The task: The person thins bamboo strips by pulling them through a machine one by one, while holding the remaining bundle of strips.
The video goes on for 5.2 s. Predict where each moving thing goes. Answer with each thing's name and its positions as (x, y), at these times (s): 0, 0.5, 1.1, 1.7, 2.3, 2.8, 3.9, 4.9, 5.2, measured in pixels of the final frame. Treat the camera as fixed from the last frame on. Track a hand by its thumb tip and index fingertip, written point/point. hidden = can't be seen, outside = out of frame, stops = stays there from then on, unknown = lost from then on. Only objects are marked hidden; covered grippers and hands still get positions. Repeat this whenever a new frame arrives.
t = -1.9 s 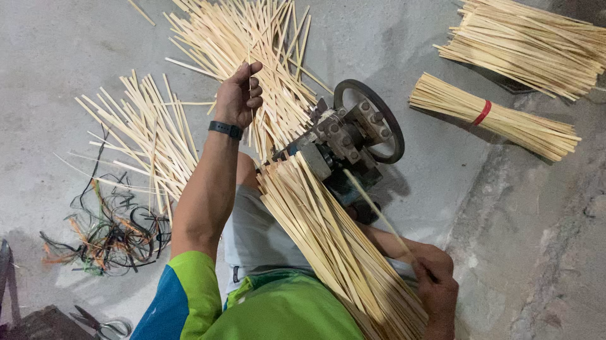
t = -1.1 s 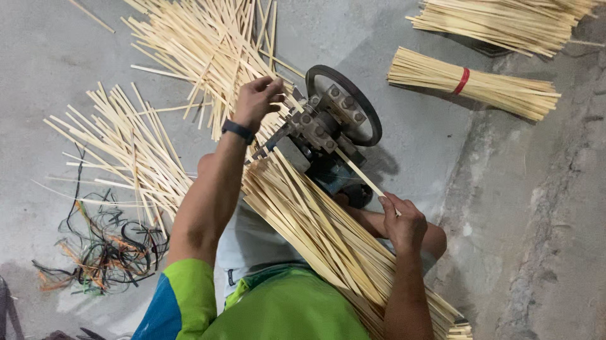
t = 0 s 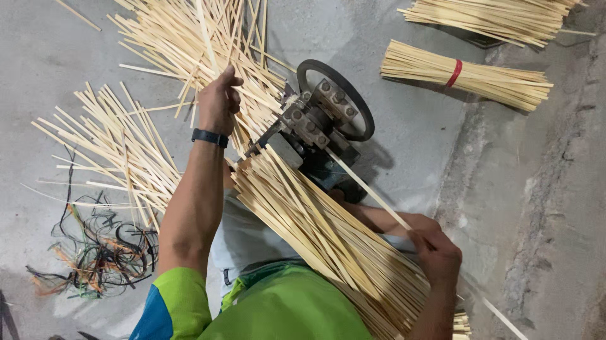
thin bamboo strip: (424, 244) (353, 169) (243, 62) hidden hidden hidden hidden hidden hidden
thin bamboo strip: hidden hidden hidden hidden (423, 245) (356, 170) (222, 82) hidden hidden
thin bamboo strip: hidden hidden hidden hidden hidden hidden (409, 228) (281, 95) hidden
handful of thin bamboo strips: (214, 66) (249, 82) (229, 67) (217, 65) (224, 78) (243, 81) (195, 62) (248, 74) (219, 44)
left hand: (229, 68)/(239, 81) (276, 86)/(275, 86) (247, 60)/(255, 62) (221, 60)/(233, 68) (233, 69)/(245, 71) (270, 78)/(271, 79) (207, 47)/(227, 50) (271, 66)/(275, 76) (244, 34)/(254, 44)
right hand: (412, 233)/(417, 230) (386, 204)/(392, 201) (371, 228)/(370, 225) (364, 238)/(366, 233) (413, 241)/(416, 241) (385, 198)/(387, 198) (414, 238)/(413, 240) (388, 208)/(394, 209) (375, 202)/(379, 196)

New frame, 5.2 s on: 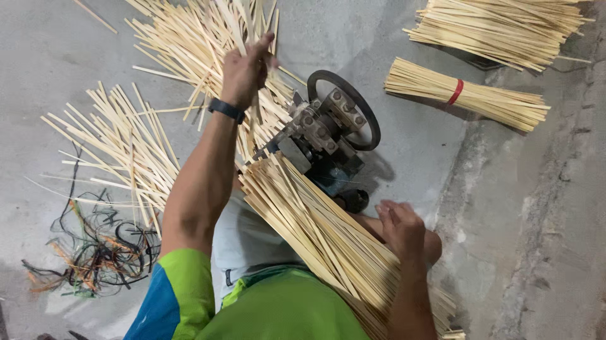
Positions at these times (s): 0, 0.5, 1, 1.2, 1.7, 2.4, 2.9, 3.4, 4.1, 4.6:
thin bamboo strip: hidden (415, 101) (473, 159) (421, 188) (455, 251) hidden hidden hidden hidden hidden
thin bamboo strip: hidden hidden hidden hidden hidden hidden (396, 221) (417, 234) (363, 185) (256, 63)
handful of thin bamboo strips: (241, 49) (340, 120) (372, 145) (331, 90) (234, 66) (271, 70) (240, 74) (249, 84) (264, 83) (227, 53)
left hand: (265, 41)/(273, 52) (320, 148)/(338, 163) (348, 171)/(345, 195) (327, 119)/(335, 135) (260, 66)/(262, 79) (285, 66)/(293, 71) (256, 69)/(262, 75) (271, 82)/(271, 90) (288, 85)/(288, 91) (251, 44)/(256, 53)
right hand: (380, 208)/(383, 203) (373, 150)/(382, 133) (384, 174)/(401, 173) (410, 185)/(416, 185) (388, 201)/(393, 197) (361, 221)/(363, 217) (404, 231)/(404, 227) (410, 224)/(413, 218) (388, 213)/(392, 207) (380, 235)/(380, 233)

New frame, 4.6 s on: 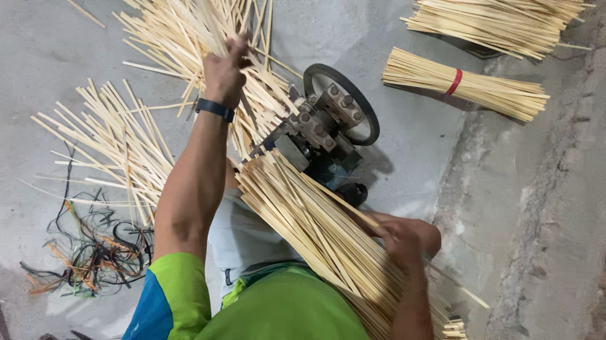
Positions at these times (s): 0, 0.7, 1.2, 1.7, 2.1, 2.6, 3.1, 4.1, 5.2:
thin bamboo strip: (398, 241) (417, 236) (295, 106) (223, 54) hidden hidden hidden hidden hidden
handful of thin bamboo strips: (218, 49) (198, 64) (248, 76) (193, 43) (182, 56) (69, 137) hidden hidden hidden
thin bamboo strip: hidden hidden hidden hidden hidden hidden hidden (413, 249) (266, 58)
left hand: (243, 39)/(248, 49) (219, 47)/(222, 67) (274, 75)/(276, 79) (206, 23)/(223, 19) (198, 48)/(210, 62) (110, 150)/(62, 162) (232, 243)/(234, 246) (177, 186)/(181, 193) (277, 61)/(282, 60)
right hand: (379, 231)/(379, 230) (398, 216)/(401, 214) (382, 211)/(385, 211) (360, 232)/(361, 230) (360, 232)/(361, 231) (361, 232)/(365, 231) (368, 225)/(369, 217) (391, 234)/(389, 226) (361, 202)/(362, 199)

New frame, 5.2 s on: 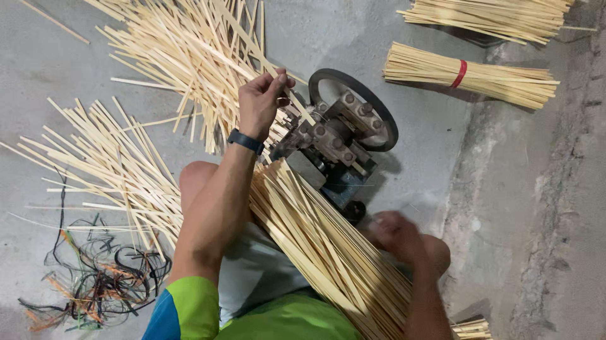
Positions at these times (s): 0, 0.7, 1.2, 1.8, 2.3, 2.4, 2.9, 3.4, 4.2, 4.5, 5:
thin bamboo strip: hidden (419, 254) (446, 240) (270, 74) hidden hidden hidden hidden hidden hidden hidden
thin bamboo strip: hidden hidden hidden hidden (410, 245) (420, 245) (429, 222) hidden hidden hidden hidden
thin bamboo strip: hidden hidden hidden hidden (402, 245) (402, 245) (402, 245) (400, 246) (377, 182) (301, 112) hidden
handful of thin bamboo strips: hidden (244, 61) (248, 80) (253, 87) (233, 77) (234, 79) (256, 88) (262, 90) (264, 91) (268, 90) (197, 71)
left hand: (283, 74)/(288, 72) (236, 53)/(250, 67) (273, 70)/(266, 92) (282, 75)/(288, 82) (245, 60)/(255, 62) (250, 60)/(258, 69) (289, 86)/(281, 89) (288, 83)/(288, 90) (294, 87)/(290, 97) (289, 81)/(296, 89) (202, 53)/(216, 54)
right hand: (383, 218)/(382, 215) (403, 248)/(406, 238) (400, 206)/(404, 200) (360, 236)/(364, 230) (386, 235)/(386, 230) (404, 236)/(405, 228) (387, 196)/(392, 184) (372, 227)/(377, 222) (391, 199)/(398, 193) (392, 210)/(394, 205) (375, 242)/(375, 237)

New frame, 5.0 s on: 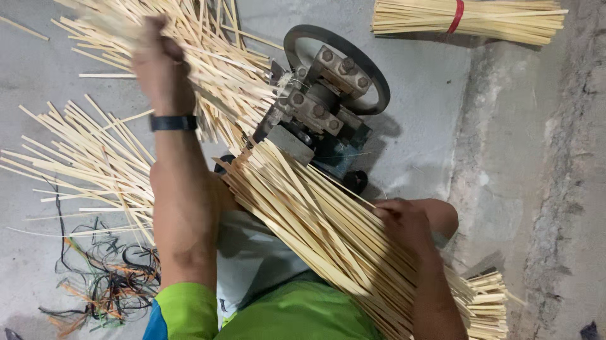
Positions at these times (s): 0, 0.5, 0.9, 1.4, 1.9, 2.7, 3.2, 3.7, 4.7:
thin bamboo strip: (412, 229) (470, 227) (371, 149) (246, 48) (189, 68) hidden hidden hidden hidden
thin bamboo strip: hidden hidden hidden hidden (427, 225) (442, 191) (260, 65) hidden hidden
thin bamboo strip: hidden hidden hidden hidden hidden hidden hidden (444, 219) (368, 145)
handful of thin bamboo strips: (147, 47) (117, 71) (205, 59) (217, 54) (154, 49) (205, 57) (219, 59) (159, 47) (232, 57)
left hand: (146, 23)/(166, 23) (106, 37)/(141, 46) (242, 48)/(242, 56) (252, 46)/(254, 47) (155, 23)/(186, 15) (237, 43)/(244, 58) (254, 47)/(261, 62) (162, 23)/(184, 35) (266, 48)/(267, 66)
right hand: (376, 212)/(376, 206) (451, 213)/(453, 207) (403, 179)/(408, 170) (375, 202)/(377, 198) (398, 212)/(398, 207) (418, 171)/(419, 172) (387, 185)/(389, 183) (424, 209)/(425, 205) (399, 165)/(403, 163)

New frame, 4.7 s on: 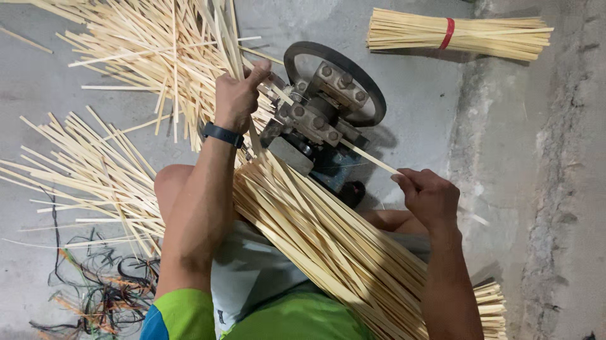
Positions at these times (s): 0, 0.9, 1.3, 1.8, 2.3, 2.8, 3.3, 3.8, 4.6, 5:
thin bamboo strip: hidden hidden (451, 223) (356, 152) (239, 63) (194, 92) (193, 86) hidden hidden hidden
thin bamboo strip: hidden hidden hidden hidden hidden hidden (448, 224) (381, 169) (220, 68) hidden
handful of thin bamboo strips: (235, 71) (186, 57) (205, 64) (229, 72) (205, 62) (160, 62) (160, 65) (183, 65) (187, 62) (181, 60)
left hand: (268, 63)/(268, 80) (193, 34)/(217, 41) (227, 45)/(238, 62) (261, 64)/(261, 75) (231, 43)/(236, 56) (164, 35)/(189, 45) (168, 43)/(188, 50) (216, 55)/(213, 58) (202, 42)/(213, 53) (186, 43)/(204, 44)
right hand: (395, 175)/(399, 172) (377, 230)/(376, 226) (442, 218)/(439, 219) (405, 185)/(411, 190) (358, 231)/(362, 222) (371, 229)/(373, 221) (447, 223)/(449, 225) (390, 183)/(396, 178) (370, 225)/(374, 217) (387, 230)/(392, 220)

